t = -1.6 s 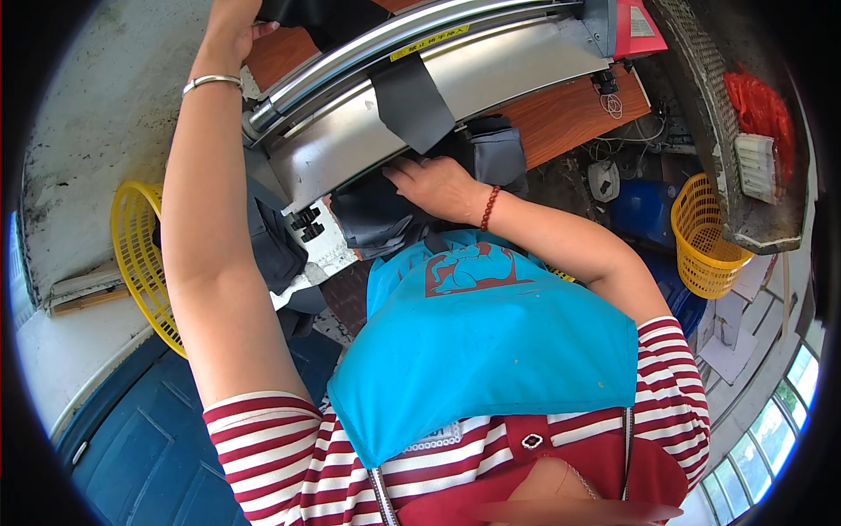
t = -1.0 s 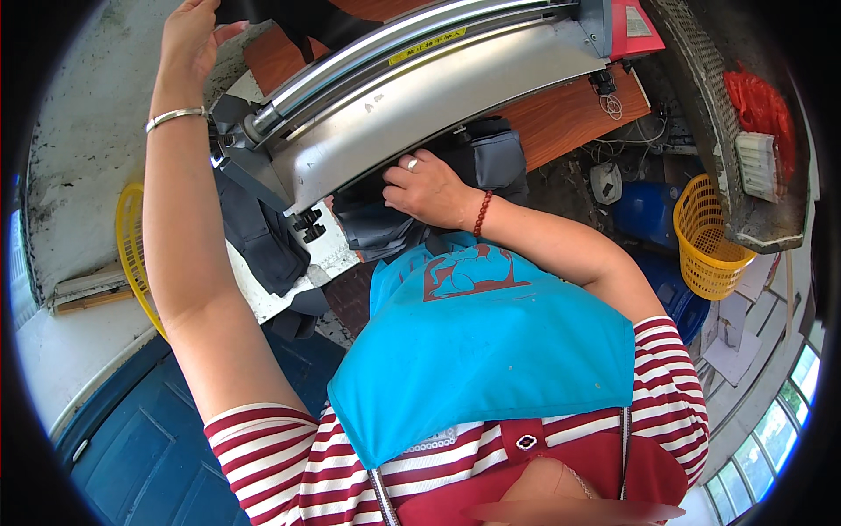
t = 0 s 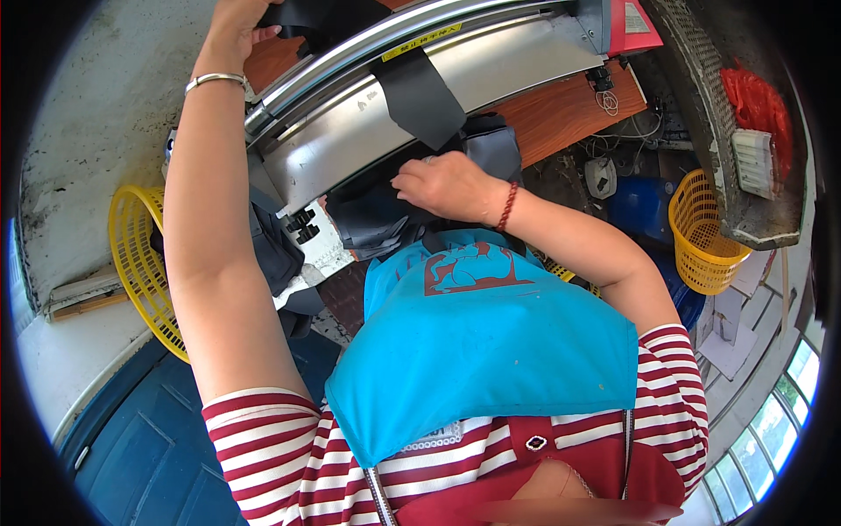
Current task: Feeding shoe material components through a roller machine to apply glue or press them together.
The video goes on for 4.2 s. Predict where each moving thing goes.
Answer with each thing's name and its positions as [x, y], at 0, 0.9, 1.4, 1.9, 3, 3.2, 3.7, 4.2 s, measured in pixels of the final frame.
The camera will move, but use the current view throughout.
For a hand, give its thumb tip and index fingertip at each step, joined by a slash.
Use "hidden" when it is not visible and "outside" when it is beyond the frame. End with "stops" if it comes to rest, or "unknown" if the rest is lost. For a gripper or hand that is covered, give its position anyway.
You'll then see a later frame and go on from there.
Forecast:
bunch of black shoe material pieces: [305, 17] [323, 30] [297, 26] [272, 33] [303, 28] [291, 21] [249, 25] [310, 29]
black shoe material piece: hidden [410, 134] [388, 87] [310, 32] hidden hidden hidden hidden
black shoe material piece: hidden hidden hidden hidden [407, 95] [391, 67] [322, 18] hidden
black shoe material piece: hidden hidden hidden hidden hidden hidden [380, 200] [414, 128]
left hand: outside [322, 42]/[318, 55] [273, 4]/[276, 6] [180, 3]/outside [305, 25]/[303, 34] outside outside [323, 46]/[312, 59]
right hand: [409, 191]/[403, 177] [407, 103]/[410, 104] [400, 197]/[402, 187] [392, 195]/[394, 191] [420, 143]/[421, 133] [395, 189]/[397, 184] [405, 197]/[401, 186] [410, 93]/[412, 83]

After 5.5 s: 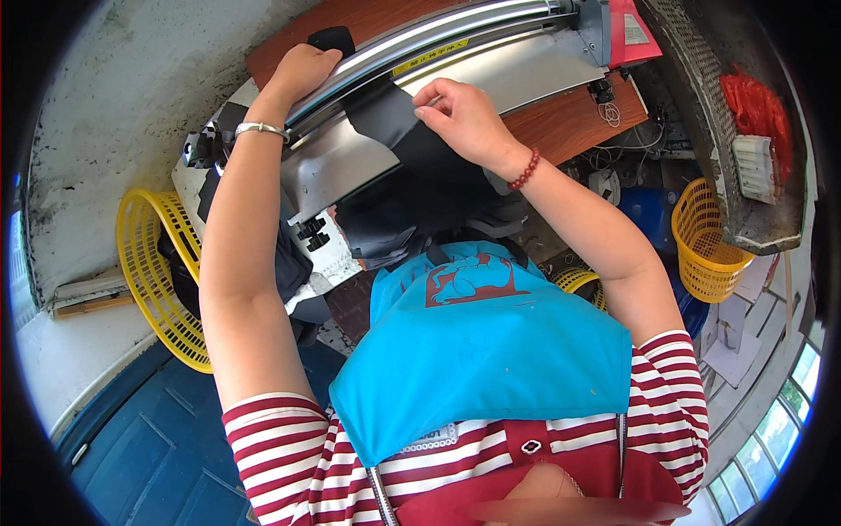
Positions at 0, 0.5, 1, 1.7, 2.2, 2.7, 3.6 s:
bunch of black shoe material pieces: [331, 39] [313, 39] [288, 31] [322, 34] [297, 33] [160, 74] [244, 222]
black shoe material piece: [420, 145] [405, 100] [337, 36] hidden hidden hidden hidden
black shoe material piece: hidden hidden hidden [419, 130] [367, 69] hidden hidden
left hand: [335, 58]/[324, 72] [288, 16]/[286, 24] outside [335, 57]/[330, 67] outside unknown
right hand: [418, 114]/[418, 109] [416, 207]/[418, 196] [400, 215]/[400, 204] [431, 106]/[432, 95] [401, 206]/[393, 196] [401, 210]/[401, 206] [432, 196]/[430, 185]

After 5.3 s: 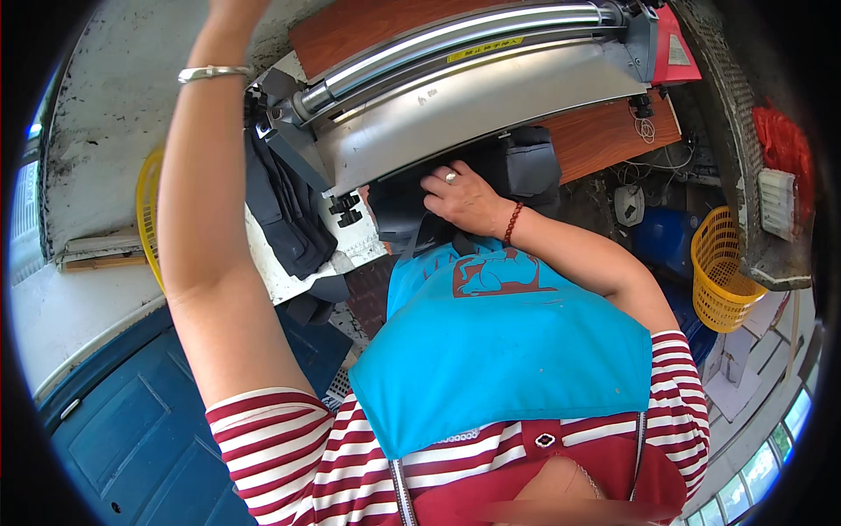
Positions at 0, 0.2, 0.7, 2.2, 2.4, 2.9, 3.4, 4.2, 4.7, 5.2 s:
black shoe material piece: [427, 204] [465, 168] [463, 118] hidden hidden hidden hidden hidden hidden hidden
black shoe material piece: hidden hidden hidden [425, 200] [426, 207] [425, 200] [463, 129] [394, 15] hidden hidden
black shoe material piece: hidden hidden hidden hidden hidden hidden hidden hidden [465, 152] [474, 118]
bunch of black shoe material pieces: hidden [331, 19] [383, 27] [348, 8] [364, 8] outside [374, 26] [343, 8] [336, 13] [381, 26]
left hand: outside [383, 31]/[379, 37] [389, 34]/[382, 43] outside outside outside [395, 36]/[373, 52] outside outside [385, 34]/[379, 40]
right hand: [435, 206]/[436, 200] [467, 157]/[468, 135] [481, 109]/[487, 101] [438, 199]/[423, 192] [439, 199]/[426, 193] [442, 189]/[436, 182] [468, 97]/[467, 89] [433, 196]/[429, 188] [481, 147]/[477, 127] [497, 115]/[500, 107]

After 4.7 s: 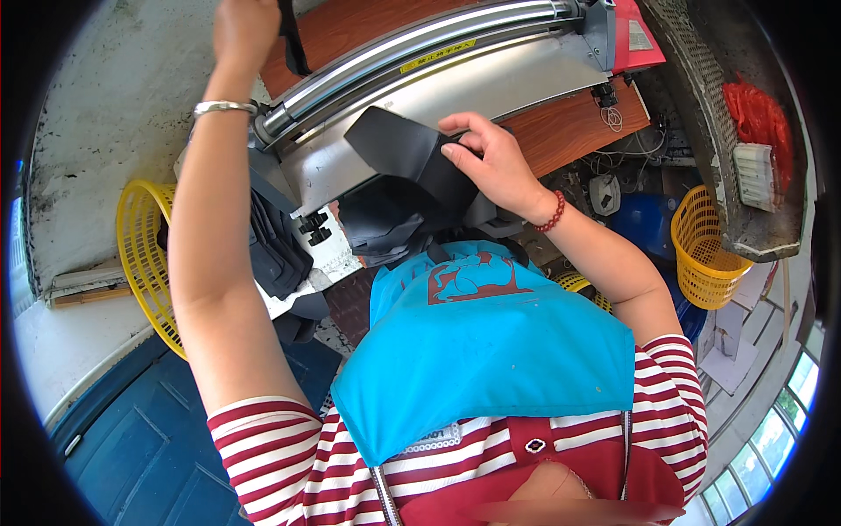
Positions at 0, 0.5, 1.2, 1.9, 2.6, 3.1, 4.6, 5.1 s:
black shoe material piece: [426, 160] [433, 125] [347, 29] hidden hidden hidden hidden hidden
black shoe material piece: hidden hidden hidden [423, 139] [363, 42] hidden hidden hidden
bunch of black shoe material pieces: [292, 33] [339, 41] [296, 28] [332, 39] [332, 24] [344, 12] [297, 21] [301, 23]
left hand: outside [343, 49]/[337, 56] outside [344, 52]/[331, 72] [330, 21]/[322, 24] [315, 22]/[306, 10] outside outside
right hand: [442, 154]/[436, 134] [456, 120]/[458, 112] [403, 207]/[399, 202] [426, 115]/[426, 96] [440, 112]/[438, 101] outside [453, 198]/[437, 167] [448, 196]/[434, 175]

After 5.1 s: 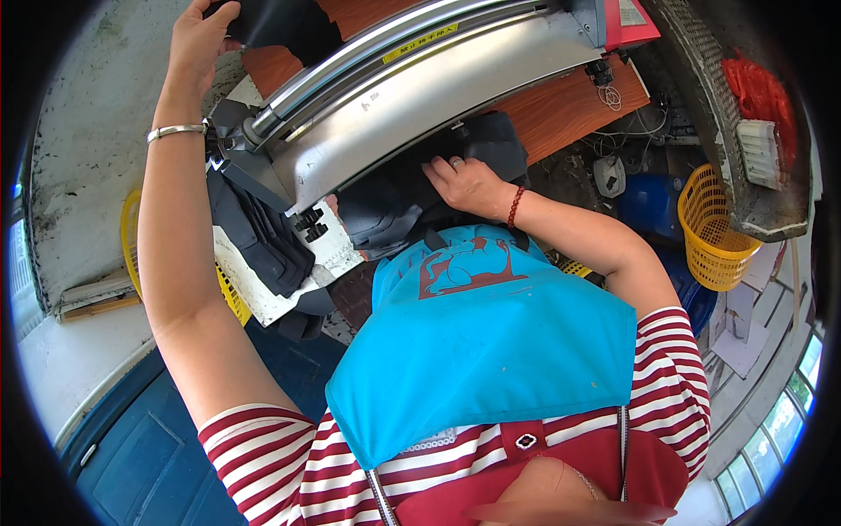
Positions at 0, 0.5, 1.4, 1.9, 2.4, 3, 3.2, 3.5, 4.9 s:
black shoe material piece: hidden hidden hidden [419, 190] [396, 199] [416, 115] [412, 97] [373, 55] hidden
bunch of black shoe material pieces: [282, 24] [283, 21] [285, 20] [292, 29] [290, 32] [317, 35] [312, 40] [298, 34] [293, 41]
left hand: [231, 6]/outside [238, 8]/outside [243, 12]/outside [243, 17]/outside [248, 18]/[261, 3] [331, 47]/[327, 62] [297, 22]/[296, 24] outside [253, 28]/[275, 17]
right hand: [445, 185]/[429, 164] [412, 189]/[413, 144] [428, 216]/[425, 175] [402, 208]/[397, 180] [411, 194]/[407, 181] [409, 85]/[414, 80] [422, 138]/[429, 130] [383, 205]/[382, 186] [393, 192]/[392, 185]

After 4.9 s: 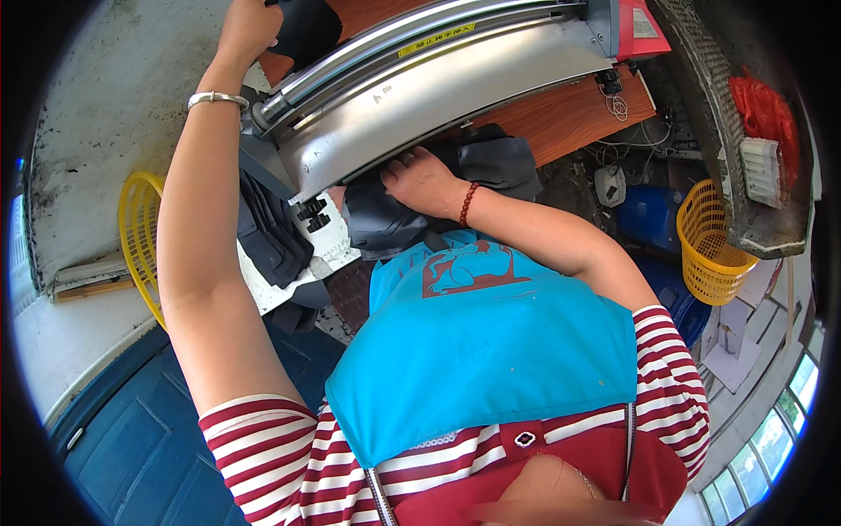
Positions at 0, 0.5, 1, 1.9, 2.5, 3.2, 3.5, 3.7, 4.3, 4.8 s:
black shoe material piece: hidden [398, 186] [415, 123] [381, 12] hidden hidden hidden hidden hidden hidden
bunch of black shoe material pieces: [307, 29] [311, 30] [324, 37] [351, 21] [288, 7] [204, 37] [145, 74] [148, 120] [232, 195] [243, 203]
left hand: [269, 13]/[291, 4] [278, 22]/[301, 8] [345, 37]/[334, 58] [350, 22]/[350, 28] outside [135, 28]/[137, 33] [91, 86]/[91, 85] [120, 147]/[120, 143] [249, 264]/[248, 262] [286, 283]/[281, 286]
right hand: [396, 188]/[396, 181] [405, 206]/[409, 195] [427, 93]/[423, 89] [441, 92]/[444, 88] [440, 105]/[441, 101] [442, 118]/[443, 114] [448, 121]/[448, 116] [452, 128]/[452, 122] [457, 173]/[454, 164] [411, 193]/[405, 168]

